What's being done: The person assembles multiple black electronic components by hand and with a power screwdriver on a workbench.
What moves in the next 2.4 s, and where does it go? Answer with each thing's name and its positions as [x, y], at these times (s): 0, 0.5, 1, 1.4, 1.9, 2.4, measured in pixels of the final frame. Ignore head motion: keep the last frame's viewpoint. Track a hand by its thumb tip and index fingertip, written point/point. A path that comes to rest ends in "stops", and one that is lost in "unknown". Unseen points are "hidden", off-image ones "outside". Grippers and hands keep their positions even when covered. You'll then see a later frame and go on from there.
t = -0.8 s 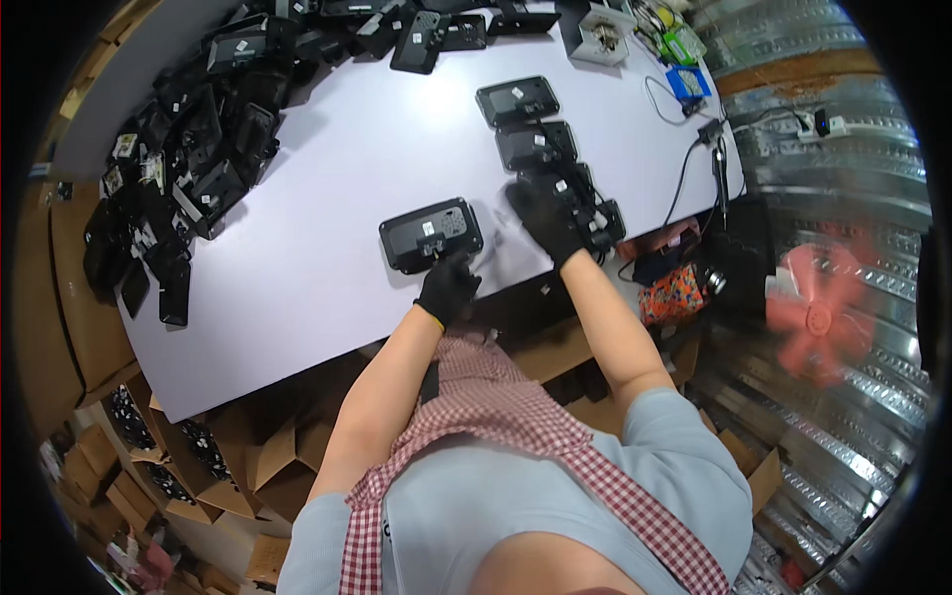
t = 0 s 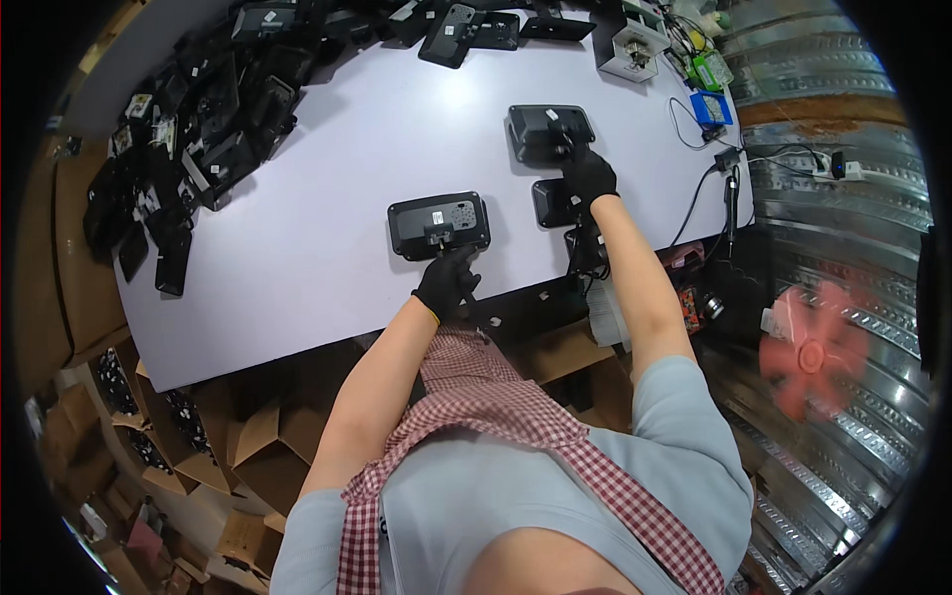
black monitor unit with cable: [437, 223] [416, 226] [410, 216] [410, 211] [395, 226] [372, 235]
pair of black monitor units with cables: [549, 132] [442, 170] [418, 166] [417, 160] [407, 179] [397, 200]
pair of large and small black monitor units: [565, 213] [565, 213] [573, 208] [553, 159] [577, 193] [544, 199]
left hand: [469, 250]/[471, 251] [448, 235]/[452, 237] [465, 224]/[471, 229] [471, 214]/[478, 219] [429, 234]/[436, 232] [411, 225]/[415, 233]
right hand: [563, 162]/[574, 149] [468, 206]/[474, 183] [600, 243]/[595, 218] [575, 183]/[581, 175] [595, 208]/[608, 192] [582, 213]/[573, 200]

